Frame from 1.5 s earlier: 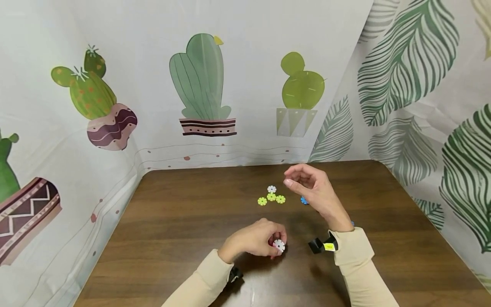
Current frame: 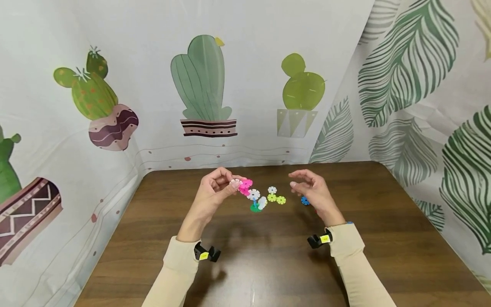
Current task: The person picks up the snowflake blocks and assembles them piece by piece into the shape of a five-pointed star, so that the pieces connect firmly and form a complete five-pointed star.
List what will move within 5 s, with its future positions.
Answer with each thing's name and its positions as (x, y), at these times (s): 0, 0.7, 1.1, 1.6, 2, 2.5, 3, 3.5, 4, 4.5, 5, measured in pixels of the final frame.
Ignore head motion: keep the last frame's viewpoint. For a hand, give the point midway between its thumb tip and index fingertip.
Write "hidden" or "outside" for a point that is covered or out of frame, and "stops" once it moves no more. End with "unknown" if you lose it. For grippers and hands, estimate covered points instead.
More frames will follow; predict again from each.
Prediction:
multicolor snowflake block assembly: (251, 194) (252, 195) (254, 196) (254, 196) (255, 196) (256, 197) (259, 199) stops
lime green snowflake block: (281, 200) (281, 200) (281, 202) (283, 194) (281, 185) (276, 185) (269, 191) (268, 194) (269, 192) (267, 191) (265, 190)
left hand: (236, 185) (238, 186) (239, 187) (239, 188) (240, 188) (242, 189) (246, 191) (250, 193) (253, 193) stops
right hand: (292, 180) (282, 199) (281, 201) (284, 191) (284, 186) (279, 184) (273, 190) (271, 193) (271, 191) (270, 191) (295, 174)

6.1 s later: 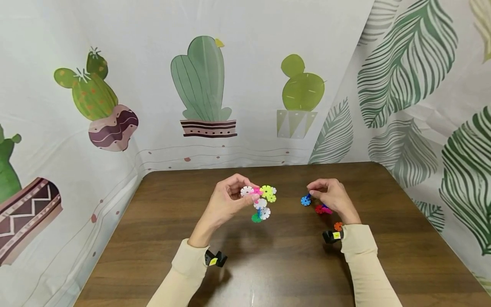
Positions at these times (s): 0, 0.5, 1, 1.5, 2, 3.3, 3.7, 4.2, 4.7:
blue and brown snowflake block cluster: (307, 200) (306, 200) (305, 201) (301, 201) (303, 192) (291, 183) (285, 187) (282, 189) (280, 189)
right hand: (311, 191) (308, 194) (304, 197) (301, 206) (300, 194) (296, 179) (292, 182) (289, 185) (285, 185)

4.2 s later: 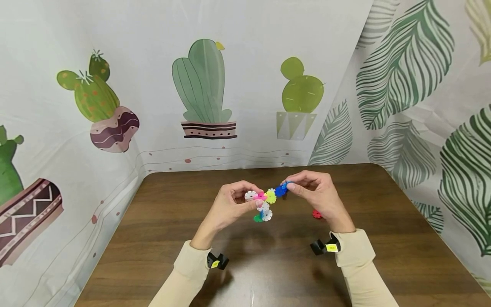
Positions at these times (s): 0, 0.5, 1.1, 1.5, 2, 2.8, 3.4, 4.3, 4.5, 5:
multicolor snowflake block assembly: (262, 205) (263, 205) (261, 205) (259, 206) (260, 201) (272, 209) (265, 203) (262, 202) stops
lime green snowflake block: (270, 195) (269, 196) (263, 198) (261, 196) (258, 190) (269, 203) (263, 197) (259, 196) stops
blue and brown snowflake block cluster: (282, 189) (280, 190) (273, 192) (270, 193) (270, 182) (260, 192) (254, 187) (251, 184) stops
left hand: (263, 200) (263, 200) (264, 201) (262, 200) (260, 195) (266, 195) (260, 190) (256, 188) stops
right hand: (288, 185) (285, 186) (278, 187) (275, 189) (274, 188) (273, 192) (299, 180) (317, 189) (315, 191) (288, 196)

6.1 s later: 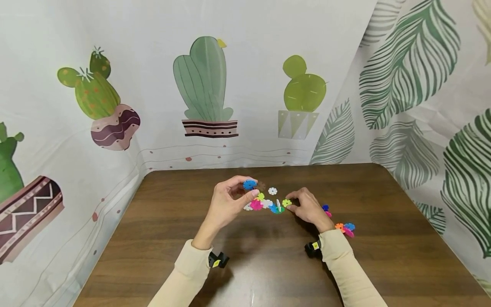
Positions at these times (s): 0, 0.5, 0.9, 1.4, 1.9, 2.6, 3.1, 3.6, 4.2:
multicolor snowflake block assembly: (264, 204) (265, 205) (265, 205) (266, 206) (266, 206) (274, 208) (273, 209) stops
lime green snowflake block: (260, 197) (261, 198) (261, 198) (262, 199) (263, 200) (269, 201) (268, 203) (265, 203) (268, 209)
blue and brown snowflake block cluster: (253, 185) (254, 186) (255, 186) (255, 187) (256, 188) (258, 190) (258, 191) (254, 191) (258, 208)
lime green snowflake block: (287, 203) (287, 200) (286, 185) (278, 188) (274, 191) (274, 190) (274, 192) (272, 189) (268, 197)
left hand: (258, 189) (259, 190) (259, 190) (260, 191) (261, 192) (265, 194) (265, 196) (261, 193) (266, 198)
right hand: (288, 203) (288, 198) (288, 185) (281, 187) (276, 191) (276, 193) (275, 194) (278, 190) (273, 194)

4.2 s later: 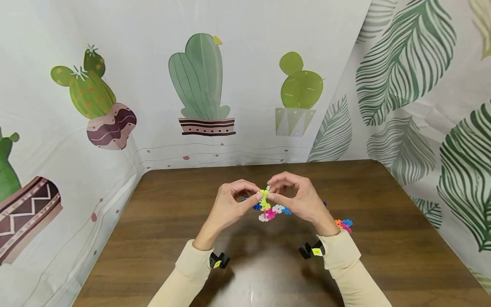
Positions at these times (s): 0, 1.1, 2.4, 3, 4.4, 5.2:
multicolor snowflake block assembly: (272, 210) (269, 210) (269, 211) (269, 211) (272, 216) (270, 221)
red, pink and blue snowflake block cluster: (325, 204) (325, 204) (311, 210) (306, 186) (278, 187) (277, 193)
right hand: (270, 192) (324, 198) (308, 216) (303, 189) (285, 188) (279, 197)

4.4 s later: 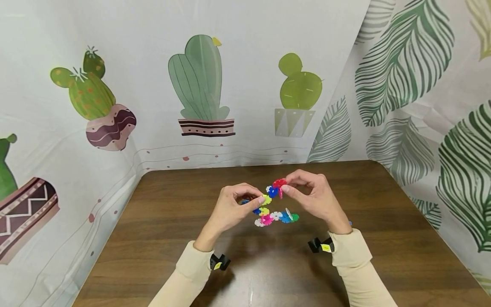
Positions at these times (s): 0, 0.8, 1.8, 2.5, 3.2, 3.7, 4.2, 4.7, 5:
multicolor snowflake block assembly: (271, 217) (269, 222) (272, 219) (276, 219) (282, 216) (281, 218) (276, 215) (264, 219) (266, 223)
lime green snowflake block: (264, 211) (262, 216) (264, 213) (272, 217) (283, 215) (283, 217) (274, 214) (257, 217) (259, 221)
blue and brown snowflake block cluster: (255, 211) (256, 215) (256, 213) (259, 217) (270, 220) (269, 219) (260, 216) (243, 218) (245, 220)
lime green snowflake block: (266, 200) (266, 205) (267, 202) (267, 206) (273, 209) (273, 211) (265, 207) (250, 208) (251, 210)
red, pink and blue snowflake block cluster: (277, 188) (276, 194) (272, 188) (270, 195) (270, 198) (268, 200) (259, 198) (247, 197) (246, 199)
left hand: (266, 200) (267, 204) (266, 199) (267, 190) (272, 199) (272, 204) (263, 200) (250, 200) (250, 202)
right hand: (284, 188) (279, 197) (279, 194) (276, 198) (278, 197) (275, 202) (280, 195) (277, 190) (269, 200)

